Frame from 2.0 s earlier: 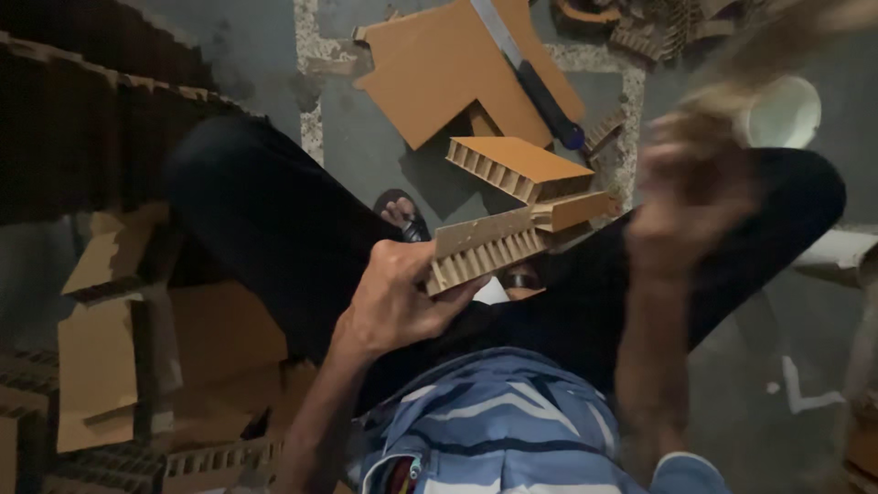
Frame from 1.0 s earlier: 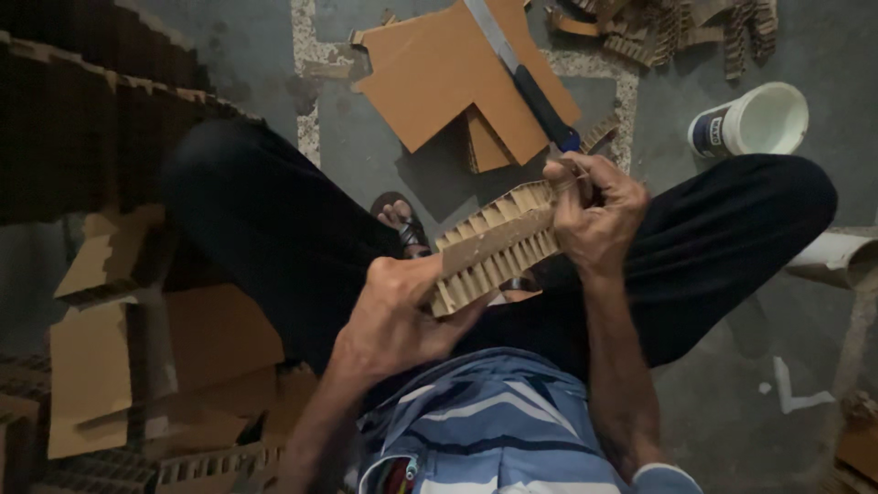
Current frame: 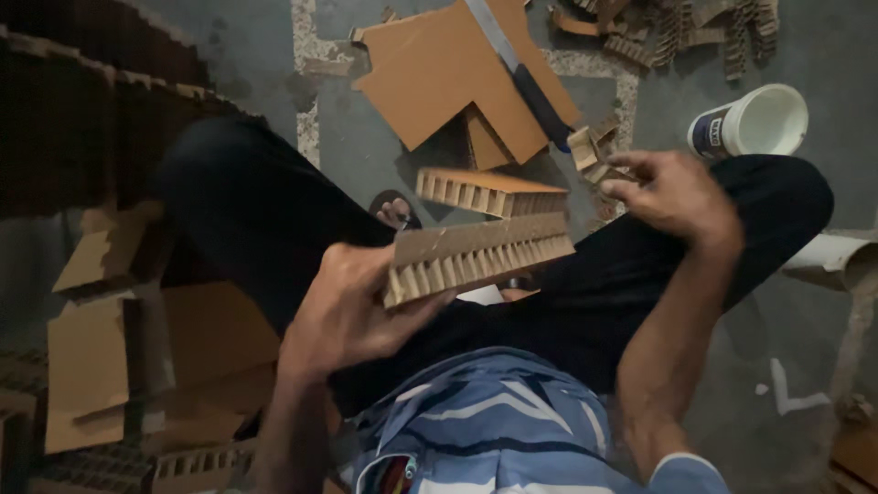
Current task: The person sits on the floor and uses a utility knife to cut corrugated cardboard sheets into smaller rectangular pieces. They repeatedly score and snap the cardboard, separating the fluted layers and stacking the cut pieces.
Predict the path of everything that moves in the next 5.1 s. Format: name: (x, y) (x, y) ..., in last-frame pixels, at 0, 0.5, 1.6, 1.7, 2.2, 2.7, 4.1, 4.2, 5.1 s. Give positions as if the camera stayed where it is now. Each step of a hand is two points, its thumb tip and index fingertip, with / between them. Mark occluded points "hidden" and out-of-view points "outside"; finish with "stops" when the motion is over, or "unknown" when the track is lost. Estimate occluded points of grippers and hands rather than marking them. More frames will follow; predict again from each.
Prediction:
folded honeycomb cardboard piece: (480, 240) (509, 204) (502, 227) (494, 219) (522, 226) (468, 215) (127, 452) stops
steel ruler: (491, 33) (491, 33) (491, 33) (491, 33) (491, 33) (491, 33) (491, 33) (473, 39) (476, 34)
honeycomb cardboard offcut: hidden hidden (522, 222) (518, 225) (623, 182) (655, 62) hidden hidden hidden
left hand: (445, 296)/(448, 249) (507, 202)/(491, 114) (511, 239)/(490, 227) (515, 260)/(498, 236) (517, 283)/(514, 235) (414, 344)/(369, 236) (420, 105)/(365, 116) (414, 108)/(383, 111) (415, 99)/(376, 75)
right hand: (625, 157)/(645, 139) (518, 214)/(540, 171) (503, 245)/(520, 198) (499, 246)/(519, 198) (660, 162)/(635, 166) (620, 178)/(606, 119) (534, 106)/(566, 73) (532, 121)/(557, 97) (537, 117)/(557, 94)

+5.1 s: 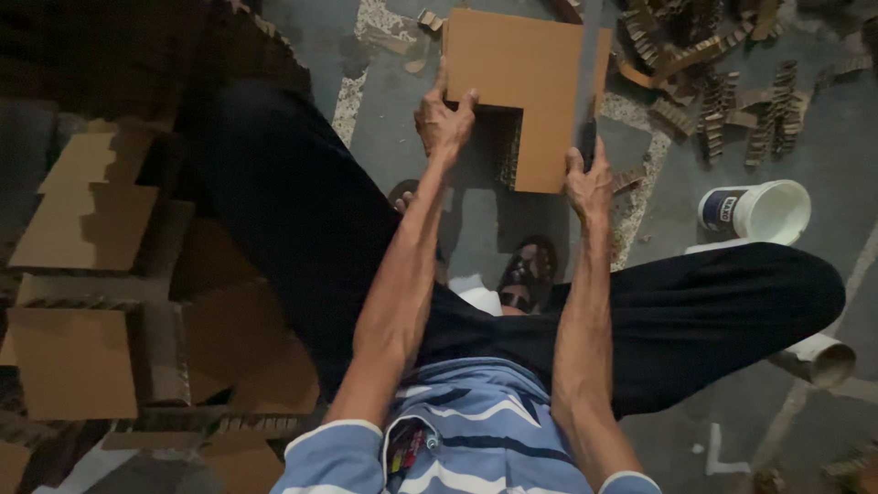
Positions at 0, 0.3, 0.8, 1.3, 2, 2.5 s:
black and blue utility knife: (587, 143) (628, 153) (536, 71) (529, 65) (539, 91) (526, 111)
steel ruler: (589, 62) (560, 10) stops
left hand: (474, 94)/(444, 57) (478, 91)/(443, 37) (487, 108)/(497, 10) (492, 112)/(498, 13) (492, 102)/(498, 10) (487, 98)/(499, 8)
right hand: (574, 150)/(594, 136) (612, 141)/(620, 140) (536, 68)/(546, 43) (529, 63)/(541, 34) (536, 66)/(548, 49) (522, 116)/(529, 94)

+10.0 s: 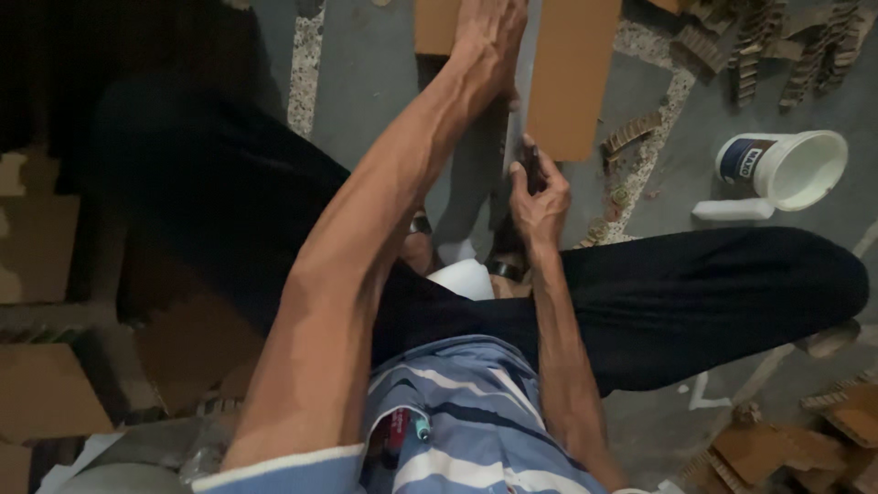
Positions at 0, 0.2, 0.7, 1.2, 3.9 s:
black and blue utility knife: (532, 167) (550, 186) (554, 51) (556, 24) (577, 190)
steel ruler: hidden (523, 71) (522, 84) (517, 85) (569, 67)
right hand: (518, 166)/(531, 138) (532, 176)/(545, 154) (550, 56)/(569, 24) (550, 17)/outside (548, 175)/(559, 182)

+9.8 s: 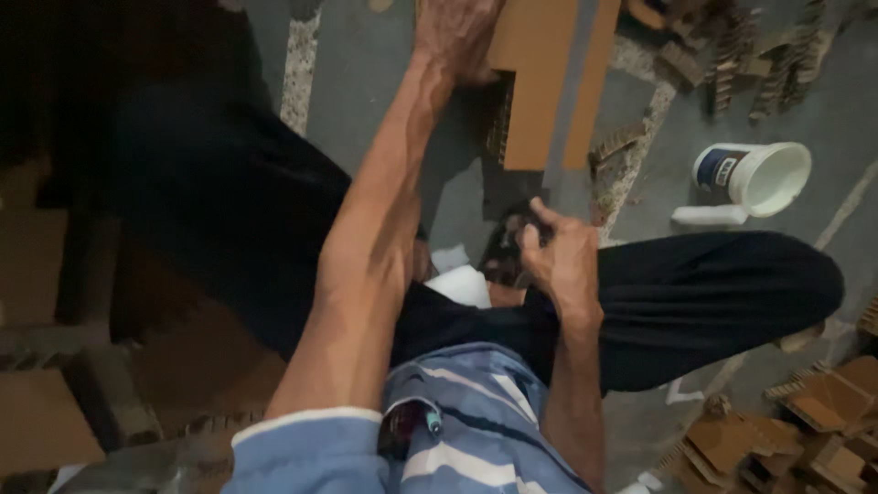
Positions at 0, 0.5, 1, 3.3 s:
black and blue utility knife: (539, 231) (556, 30) (560, 26) (521, 229)
right hand: (533, 220)/(541, 190) (554, 33)/outside (557, 17)/outside (516, 225)/(523, 195)

